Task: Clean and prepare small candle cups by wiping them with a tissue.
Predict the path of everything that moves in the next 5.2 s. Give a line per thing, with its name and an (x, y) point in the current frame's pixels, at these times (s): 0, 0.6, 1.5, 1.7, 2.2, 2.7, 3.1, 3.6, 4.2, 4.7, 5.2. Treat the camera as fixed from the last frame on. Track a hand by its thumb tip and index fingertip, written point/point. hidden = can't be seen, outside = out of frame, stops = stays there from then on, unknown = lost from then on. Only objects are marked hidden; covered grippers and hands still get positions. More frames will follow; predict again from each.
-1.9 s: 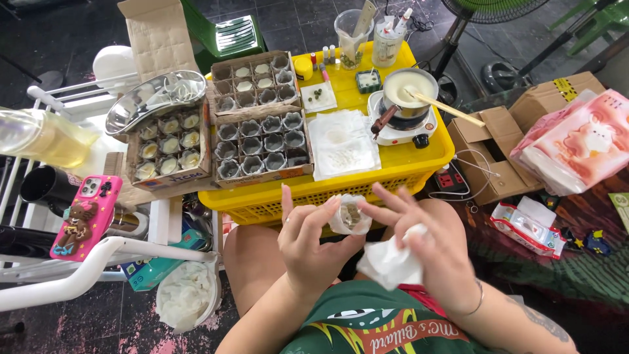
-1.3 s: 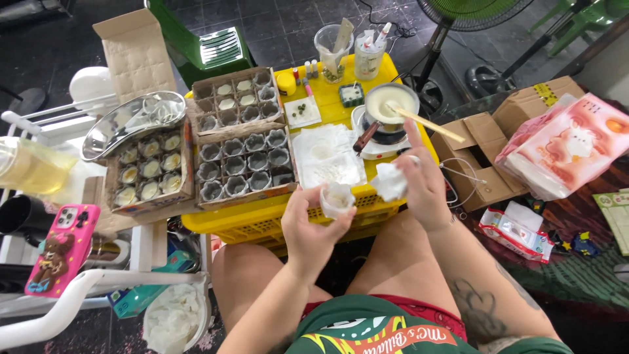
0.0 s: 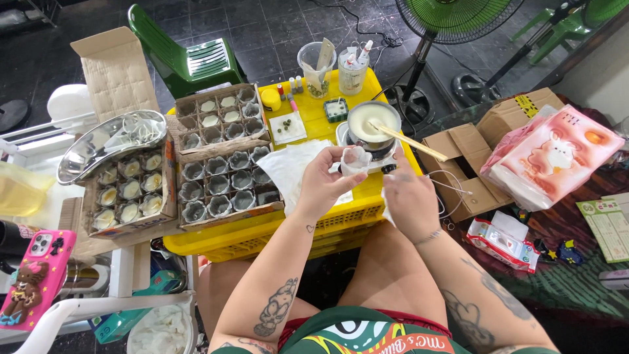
small scalloped glass candle cup: (356, 161) (349, 261) (302, 267) (302, 268) (309, 302) (315, 293) (316, 290) (320, 274) (325, 258) (323, 255) (318, 259)
crumpled white tissue: (388, 208) (359, 237) (324, 281) (340, 270) (378, 312) outside outside (408, 324) (372, 197) (372, 196) (389, 229)
left hand: (360, 175)/(353, 152) (361, 281)/(342, 247) (318, 285)/(288, 258) (313, 289)/(292, 248) (299, 333)/(302, 278) (317, 318)/(311, 273) (318, 315)/(310, 271) (310, 295)/(312, 256) (313, 273)/(318, 241) (312, 269)/(317, 240) (304, 272)/(312, 241)
right hand: (385, 181)/(388, 177) (379, 218)/(363, 215) (333, 301)/(319, 269) (364, 263)/(355, 249) (375, 267)/(355, 280) (363, 339)/(363, 342) (348, 339)/(373, 338) (418, 267)/(421, 294) (371, 176)/(379, 184) (374, 179)/(382, 183) (404, 202)/(394, 215)

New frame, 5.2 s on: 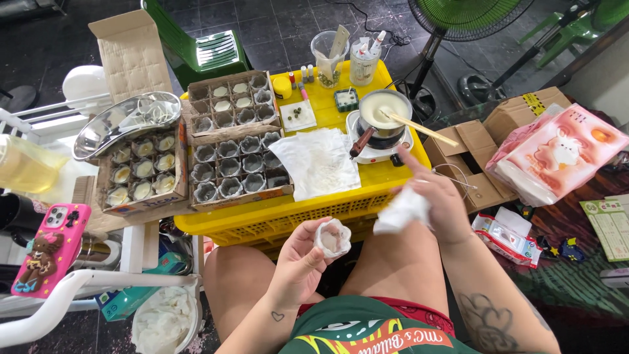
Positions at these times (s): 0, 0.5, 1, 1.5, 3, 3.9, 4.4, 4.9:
small scalloped glass candle cup: (332, 238) (338, 274) (331, 272) (330, 261) (308, 236) (306, 239) (307, 242) (338, 278)
crumpled white tissue: (402, 211) (422, 319) (385, 329) (375, 327) (395, 201) (402, 215) (385, 208) (426, 305)
left hand: (319, 250)/(326, 221) (310, 272)/(324, 253) (311, 271)/(317, 256) (313, 263)/(315, 250) (288, 238)/(297, 233) (283, 240)/(294, 233) (284, 244)/(294, 238) (310, 280)/(321, 256)
right hand: (418, 185)/(407, 198) (414, 281)/(429, 294) (374, 309)/(401, 317) (368, 311)/(392, 313) (391, 175)/(399, 182) (394, 166)/(396, 165) (389, 183)/(395, 193) (423, 244)/(418, 266)

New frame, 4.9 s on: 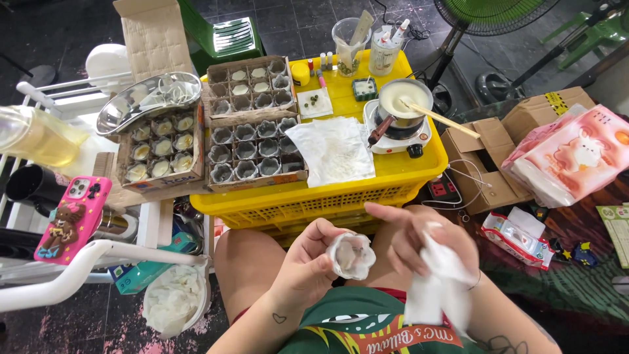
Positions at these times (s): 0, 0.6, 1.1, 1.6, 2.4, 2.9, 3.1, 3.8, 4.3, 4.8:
small scalloped glass candle cup: (351, 256) (351, 234) (347, 241) (349, 247) (345, 244) (340, 244) (338, 243) (352, 257) (328, 248) (346, 240)
crumpled white tissue: (438, 285) (357, 216) (372, 238) (408, 303) (415, 311) (395, 183) (394, 184) (378, 224) (330, 223) (315, 230)
left hand: (324, 255)/(335, 234) (327, 230)/(339, 221) (323, 231)/(335, 233) (324, 240)/(331, 233) (323, 239)/(328, 236) (317, 236)/(322, 236) (314, 236)/(321, 236) (322, 247)/(334, 236) (299, 244)/(310, 238) (341, 257)/(319, 227)
right hand: (438, 226)/(432, 248) (380, 216)/(363, 193) (388, 207)/(378, 205) (414, 273)/(417, 286) (420, 267)/(423, 284) (401, 161)/(402, 163) (401, 157)/(404, 159) (399, 200)/(393, 189) (356, 243)/(356, 199) (407, 215)/(350, 203)

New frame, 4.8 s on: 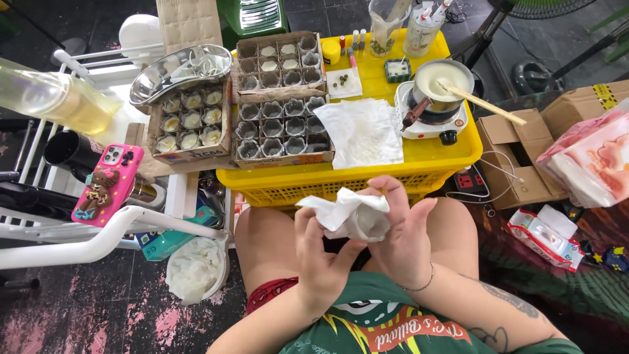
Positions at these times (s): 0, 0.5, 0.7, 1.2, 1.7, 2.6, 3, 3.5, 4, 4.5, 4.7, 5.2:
small scalloped glass candle cup: (369, 222) (374, 233) (374, 236) (374, 245) (362, 220) (361, 226) (362, 220) (371, 226) (369, 221) (340, 208) (340, 211) (333, 209)
crumpled white tissue: (337, 210) (363, 217) (365, 217) (364, 233) (369, 205) (379, 245) (370, 245) (369, 250) (369, 251) (360, 194) (363, 196) (368, 201)
left hand: (362, 239)/(341, 207) (388, 261)/(359, 208) (391, 267)/(364, 209) (386, 271)/(376, 217) (369, 232)/(353, 200) (371, 238)/(355, 207) (364, 230)/(357, 207) (373, 238)/(367, 213) (371, 231)/(364, 209) (347, 217)/(330, 195) (349, 222)/(331, 198) (344, 221)/(323, 196)
right hand: (434, 201)/(374, 186) (450, 218)/(373, 183) (452, 229)/(366, 188) (423, 229)/(354, 207) (400, 191)/(362, 184) (380, 203)/(371, 218) (384, 199)/(365, 207) (382, 189)/(366, 197) (380, 198)/(361, 209) (346, 158)/(342, 143) (320, 140)/(317, 132) (332, 159)/(365, 128)

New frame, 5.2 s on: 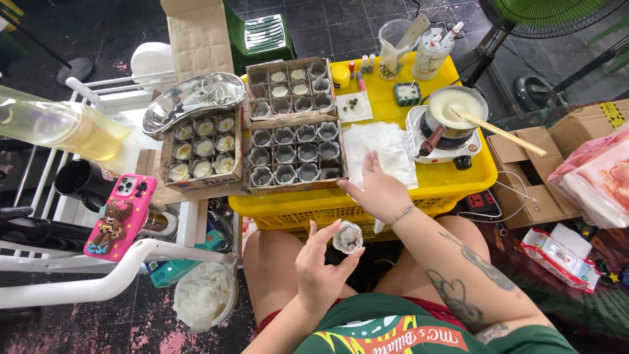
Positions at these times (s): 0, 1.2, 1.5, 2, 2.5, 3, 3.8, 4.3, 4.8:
small scalloped glass candle cup: (347, 237) (353, 235) (341, 216) (331, 169) (335, 168) (335, 175) stops
crumpled white tissue: (379, 225) (407, 234) (414, 237) (411, 245) (410, 247) (411, 250) (411, 251) (405, 243) (400, 236)
left hand: (358, 249)/(337, 225) (363, 249)/(343, 224) (351, 228)/(331, 205) (343, 176)/(323, 158) (339, 179)/(324, 167) (308, 177)/(290, 164) (307, 182)/(294, 171) (313, 183)/(293, 174) (307, 168)/(287, 163)
right hand: (342, 184)/(373, 151) (378, 190)/(371, 167) (366, 210)/(369, 177) (373, 211)/(373, 181) (373, 212)/(372, 182) (372, 217)/(370, 185) (373, 218)/(373, 185) (373, 219)/(371, 187) (381, 211)/(385, 183)

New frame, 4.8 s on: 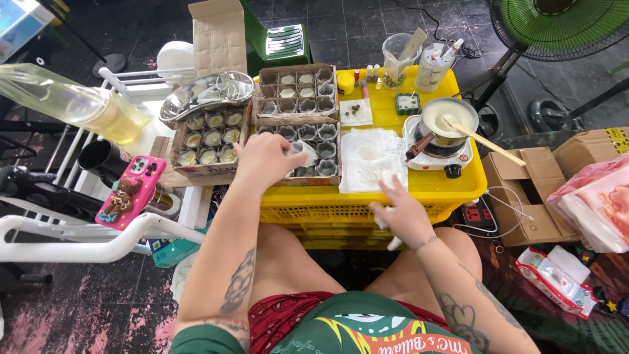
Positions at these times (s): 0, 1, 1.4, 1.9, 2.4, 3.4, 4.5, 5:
small scalloped glass candle cup: (302, 154) (362, 210) (352, 215) (349, 214) (347, 213) (346, 217) (352, 219) (352, 213)
crumpled white tissue: (389, 232) (392, 255) (392, 255) (399, 255) (383, 259) (406, 256) (393, 265) (395, 262)
left hand: (303, 159)/(286, 154) (378, 238)/(344, 172) (364, 231)/(346, 197) (359, 227)/(343, 201) (354, 228)/(341, 201) (354, 228)/(337, 200) (354, 234)/(350, 208) (356, 228)/(350, 200)
right hand: (372, 207)/(379, 180) (383, 220)/(365, 200) (386, 230)/(384, 192) (397, 226)/(379, 189) (372, 245)/(384, 188) (406, 229)/(401, 181) (385, 247)/(389, 191) (393, 238)/(387, 190)

